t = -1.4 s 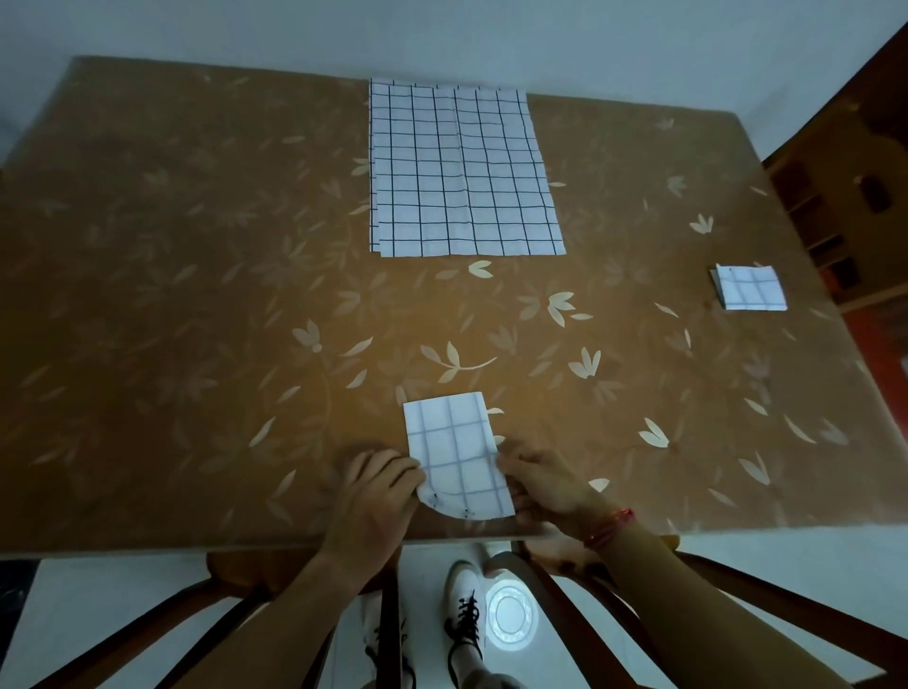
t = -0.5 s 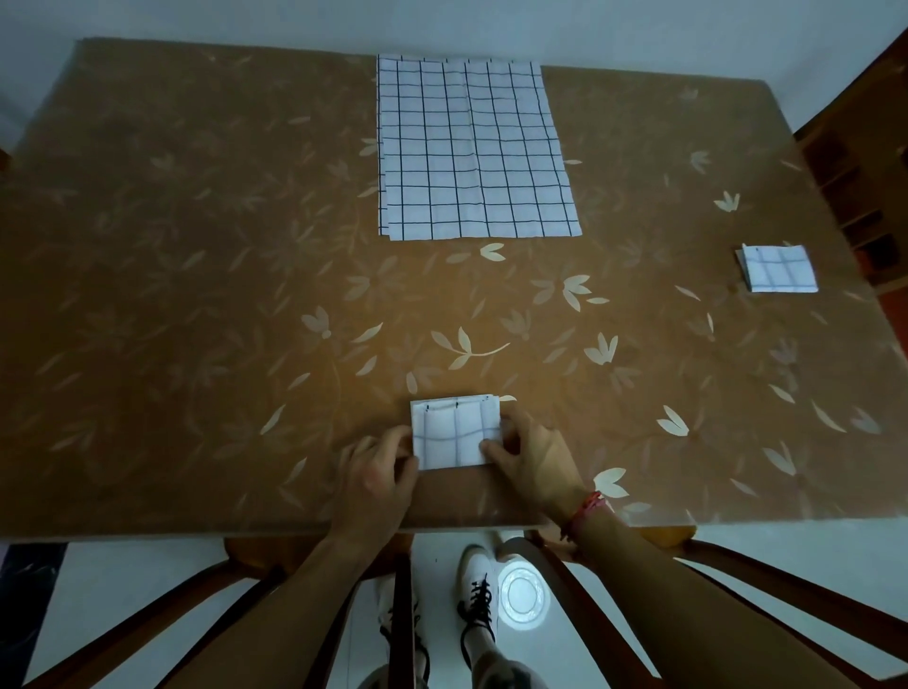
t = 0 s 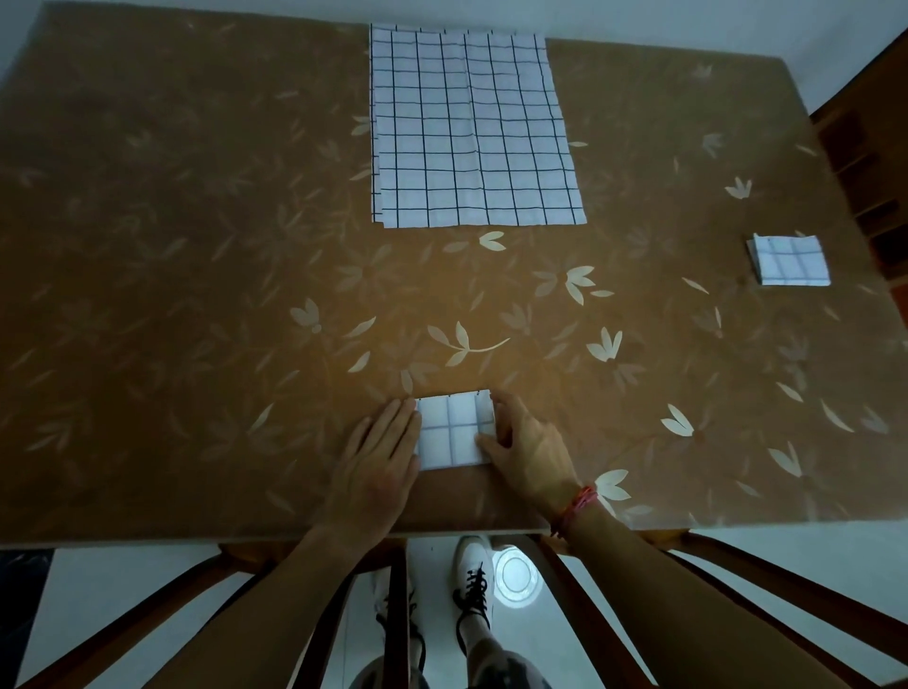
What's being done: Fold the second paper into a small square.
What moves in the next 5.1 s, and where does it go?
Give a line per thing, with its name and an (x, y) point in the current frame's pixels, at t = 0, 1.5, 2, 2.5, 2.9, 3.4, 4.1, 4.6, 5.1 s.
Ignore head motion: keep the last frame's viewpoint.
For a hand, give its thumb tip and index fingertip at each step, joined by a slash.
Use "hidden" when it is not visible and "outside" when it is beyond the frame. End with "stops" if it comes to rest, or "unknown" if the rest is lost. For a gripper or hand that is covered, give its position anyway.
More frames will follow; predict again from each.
white grid-patterned paper: (453, 430) (445, 432) (447, 438) (472, 404) (569, 400) (621, 415) (581, 407) (585, 408) (587, 400)
left hand: (413, 452)/(414, 415) (412, 450)/(419, 420) (402, 424)/(417, 413) (427, 404)/(414, 379) (537, 407)/(537, 402) (596, 415)/(595, 407) (565, 402)/(563, 395) (559, 394)/(561, 393) unknown
right hand: (480, 434)/(491, 392) (465, 441)/(472, 383) unknown

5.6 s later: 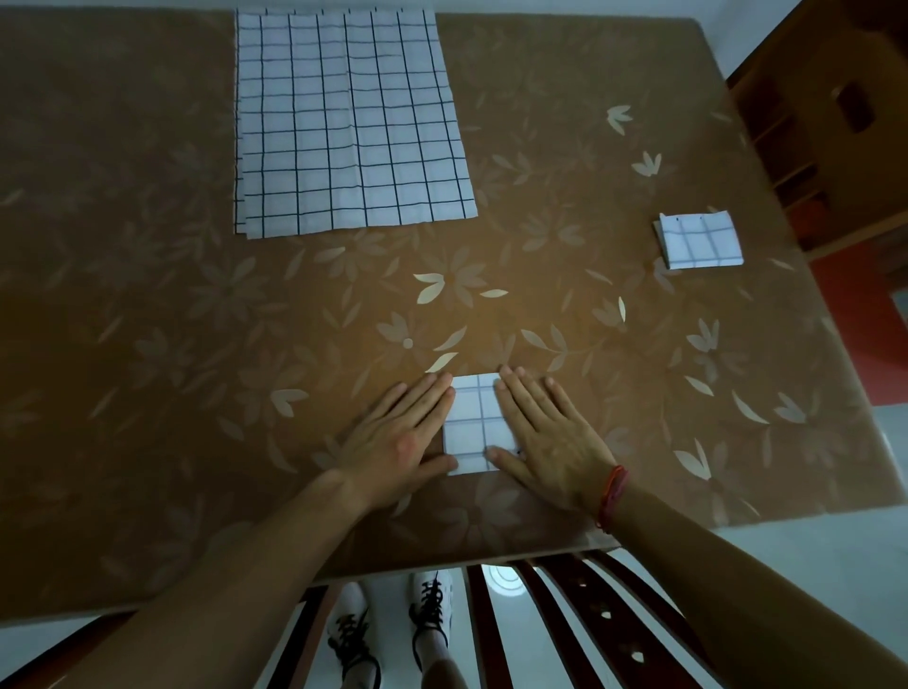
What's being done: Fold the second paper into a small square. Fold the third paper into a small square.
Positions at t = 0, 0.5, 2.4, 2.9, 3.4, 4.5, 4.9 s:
white grid-patterned paper: (350, 121) (350, 121) (350, 121) (350, 121) (350, 121) (352, 138) (358, 145)
left hand: (456, 451)/(452, 381) (415, 408)/(427, 397) (376, 396)/(381, 377) unknown
right hand: (490, 444)/(503, 381) (552, 393)/(528, 387) (504, 371)/(498, 354) (348, 302)/(383, 237) (376, 218)/(386, 170) unknown

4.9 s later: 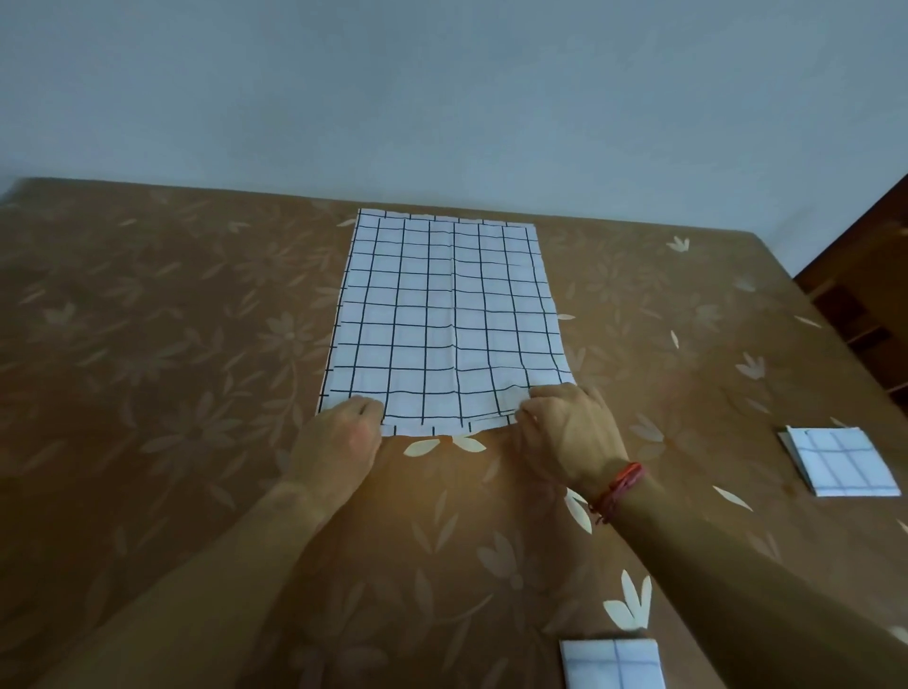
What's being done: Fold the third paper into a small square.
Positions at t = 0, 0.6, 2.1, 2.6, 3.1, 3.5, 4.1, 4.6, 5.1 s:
white grid-patterned paper: (453, 324) (398, 354) outside outside outside outside outside outside outside
left hand: (364, 426)/(367, 426) (237, 463)/(265, 450) outside outside outside outside outside outside outside

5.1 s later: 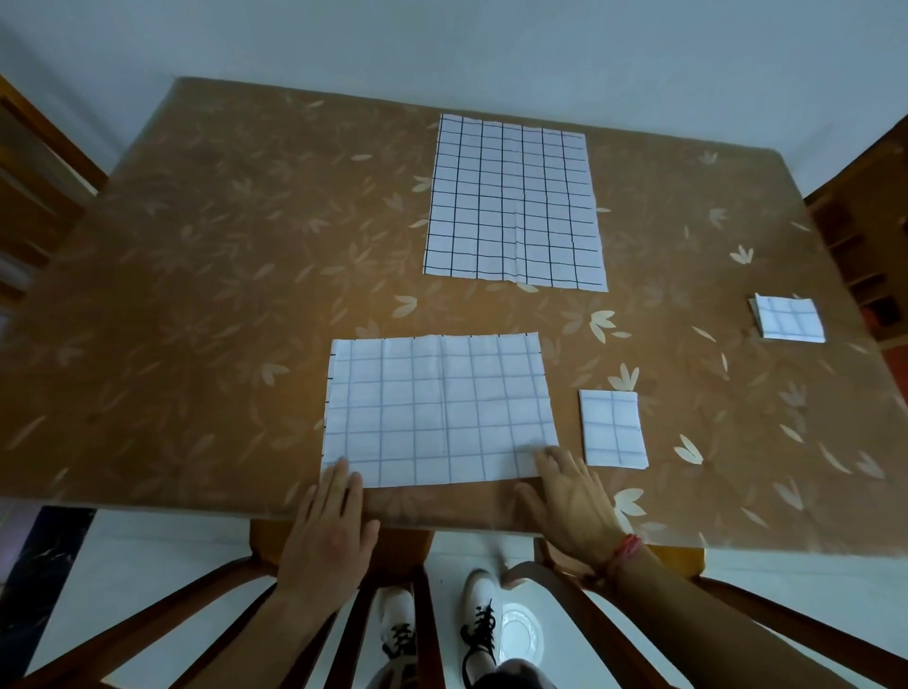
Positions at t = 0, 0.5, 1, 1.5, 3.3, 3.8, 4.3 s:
white grid-patterned paper: (441, 409) (442, 407) (440, 406) (458, 407) (456, 453) (456, 409) (452, 414)
left hand: (373, 520)/(354, 480) (409, 508)/(407, 457) (408, 506)/(405, 459) (410, 491)/(405, 445) (381, 502)/(393, 475) (386, 462)/(381, 431) (385, 459)/(376, 425)
right hand: (522, 482)/(532, 453) (533, 386)/(541, 395) (512, 379)/(526, 387) (543, 388)/(549, 395) (529, 526)/(538, 483) (521, 426)/(529, 431) (519, 432)/(531, 403)

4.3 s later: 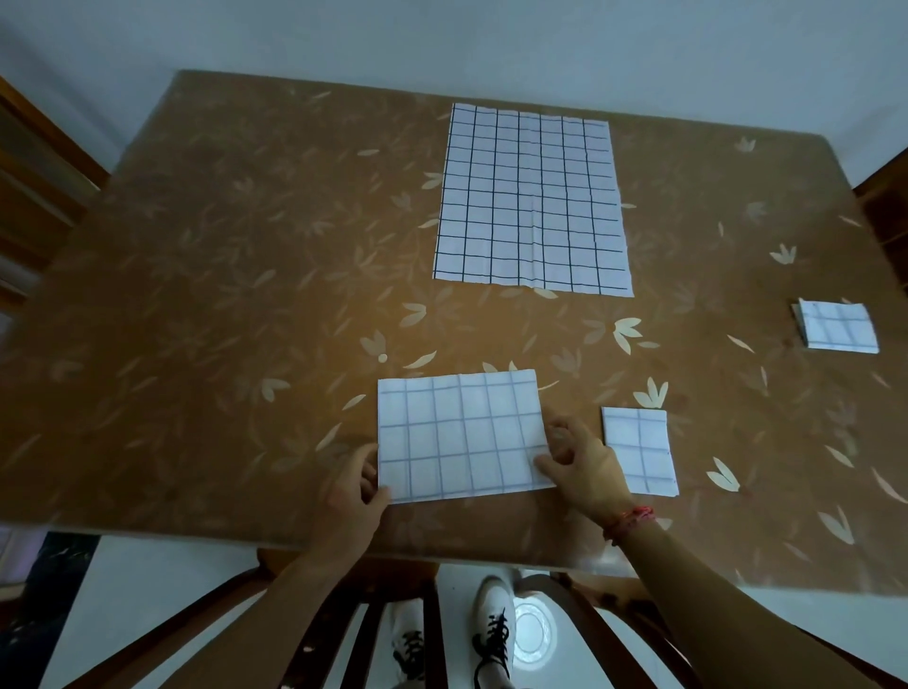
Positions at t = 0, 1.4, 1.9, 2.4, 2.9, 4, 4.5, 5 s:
white grid-patterned paper: (463, 435) (460, 435) (462, 434) (460, 433) (461, 434) (496, 421) (470, 451) (468, 492)
left hand: (390, 485)/(381, 446) (418, 548)/(408, 498) (409, 549)/(403, 499) (408, 548)/(404, 498) (407, 544)/(406, 494) (437, 518)/(431, 470) (419, 520)/(433, 479) (403, 541)/(421, 503)
right hand: (535, 455)/(549, 422) (421, 548)/(428, 499) (509, 557)/(539, 494) (517, 510)/(524, 464) (529, 416)/(536, 438) (554, 449)/(559, 457) (494, 530)/(497, 512) (509, 558)/(516, 489)

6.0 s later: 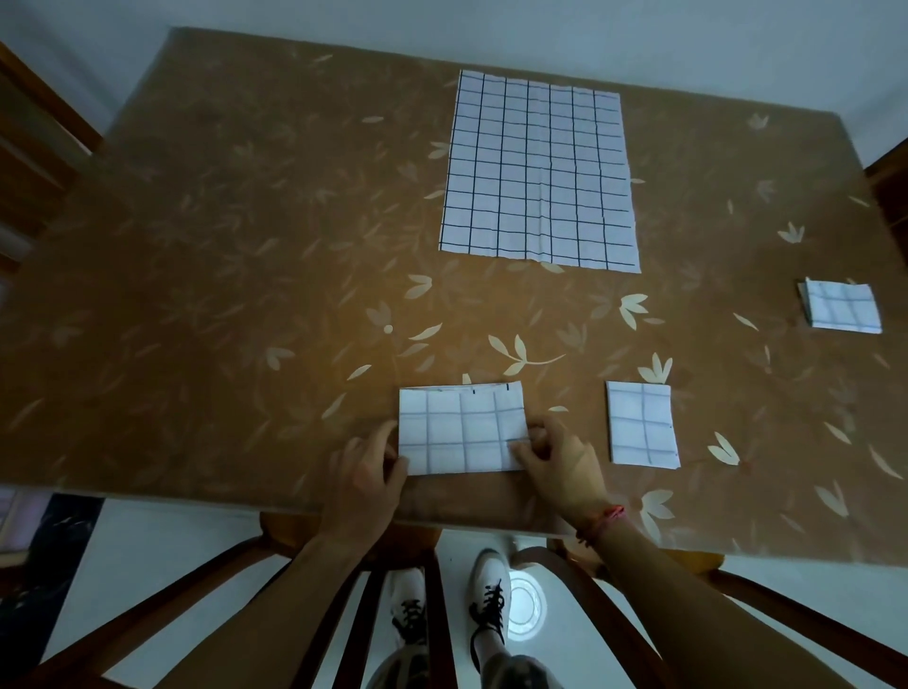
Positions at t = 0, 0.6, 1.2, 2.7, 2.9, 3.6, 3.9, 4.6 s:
left hand: (404, 453)/(393, 424) (409, 455)/(407, 424) (411, 443)/(404, 405) (410, 446)/(401, 403) (412, 445)/(402, 404) (412, 446)/(402, 407) (413, 445)/(404, 403) (432, 493)/(438, 443)
right hand: (514, 442)/(524, 427) (508, 427)/(521, 407) (416, 444)/(424, 401) (491, 445)/(503, 383) (485, 427)/(483, 368) (470, 415)/(477, 383) (482, 390)/(483, 394) (506, 451)/(508, 452)

